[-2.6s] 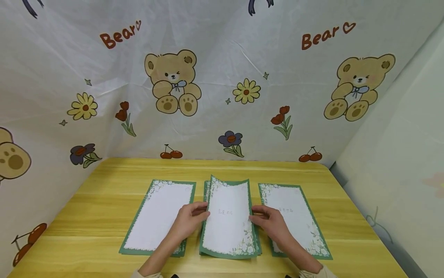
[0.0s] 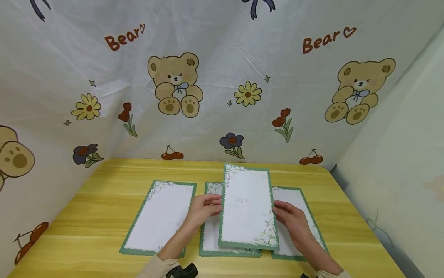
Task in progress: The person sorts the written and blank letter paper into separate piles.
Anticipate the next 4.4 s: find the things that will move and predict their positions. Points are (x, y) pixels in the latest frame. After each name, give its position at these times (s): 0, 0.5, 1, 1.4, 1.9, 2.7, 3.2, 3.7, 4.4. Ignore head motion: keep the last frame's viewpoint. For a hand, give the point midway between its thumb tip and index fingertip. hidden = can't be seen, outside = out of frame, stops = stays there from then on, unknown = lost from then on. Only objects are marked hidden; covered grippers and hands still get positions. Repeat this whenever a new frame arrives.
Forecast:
written green-bordered letter paper: (248, 205) (262, 209) (277, 212) (285, 214) (291, 219) stops
left hand: (226, 202) (240, 205) (255, 207) (263, 211) (269, 216) (272, 222) (273, 219) (271, 215) (259, 210)
right hand: (277, 206) (292, 209) (306, 212) (314, 214) (318, 216) (322, 218) (322, 217) (323, 216) (311, 211)

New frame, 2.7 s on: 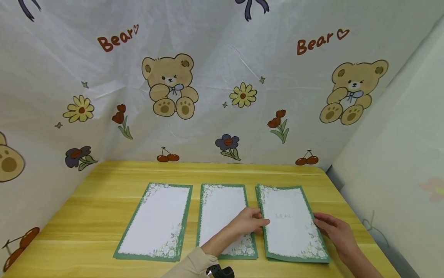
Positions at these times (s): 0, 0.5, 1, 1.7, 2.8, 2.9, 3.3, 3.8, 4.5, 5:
left hand: (268, 224) (269, 220) (267, 217) (255, 211) (219, 208) (217, 209) (214, 212) (212, 214) stops
right hand: (317, 218) (318, 218) (319, 216) (307, 212) (256, 215) (255, 216) (253, 218) unknown

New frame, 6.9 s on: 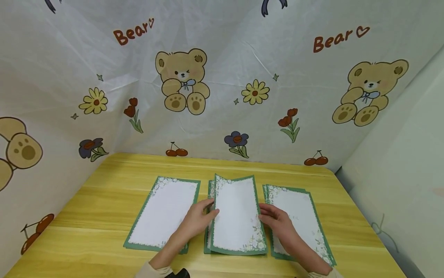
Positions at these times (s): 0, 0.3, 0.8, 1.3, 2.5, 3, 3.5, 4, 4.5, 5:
blank green-bordered letter paper: (237, 214) (237, 211) (235, 209) (233, 205) (197, 211) (182, 212) (179, 212) (176, 213) stops
left hand: (220, 205) (217, 203) (213, 202) (209, 198) (173, 202) (159, 204) (155, 204) stops
right hand: (262, 210) (265, 208) (265, 206) (265, 204) (227, 211) (210, 212) (206, 210) (204, 211) stops

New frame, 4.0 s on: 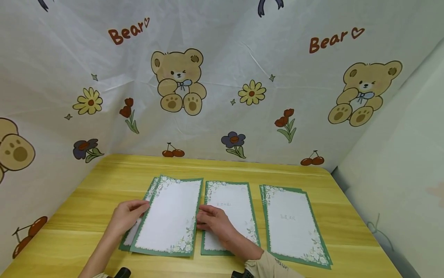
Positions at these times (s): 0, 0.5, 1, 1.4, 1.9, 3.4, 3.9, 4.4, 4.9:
left hand: (150, 206) (150, 206) (148, 206) (148, 207) (151, 206) (202, 211) (209, 215) stops
right hand: (200, 212) (200, 211) (198, 214) (197, 215) (206, 212) (254, 213) (255, 214) (255, 219) (254, 219)

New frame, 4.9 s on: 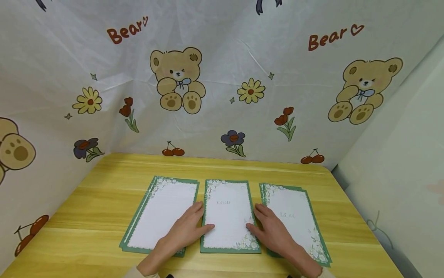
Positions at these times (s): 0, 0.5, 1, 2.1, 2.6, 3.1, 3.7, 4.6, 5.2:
written green-bordered letter paper: (229, 215) (229, 215) (229, 214) (229, 207) (230, 204) (233, 206) (237, 206) (258, 213) (275, 216)
left hand: (210, 216) (211, 216) (211, 210) (206, 205) (206, 202) (209, 204) (213, 204) (236, 209) (254, 209)
right hand: (254, 217) (253, 216) (252, 212) (259, 208) (261, 205) (263, 205) (267, 206) (289, 214) (307, 220)

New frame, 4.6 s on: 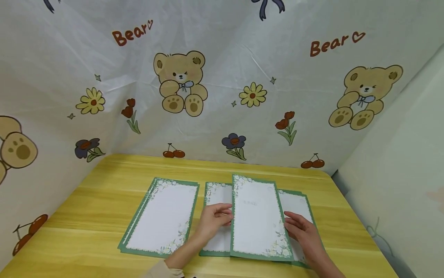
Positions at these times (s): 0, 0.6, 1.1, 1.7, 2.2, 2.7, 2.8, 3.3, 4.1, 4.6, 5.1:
written green-bordered letter paper: (258, 216) (275, 220) (289, 222) (294, 225) stops
left hand: (236, 212) (254, 213) (268, 217) (276, 220) (275, 229) (276, 224) (275, 222) (271, 227) (266, 217) (229, 207) (211, 217)
right hand: (289, 218) (307, 224) (320, 225) (325, 228) (324, 229) (325, 229) (325, 229) (325, 229) (310, 224) (280, 217) (262, 218)

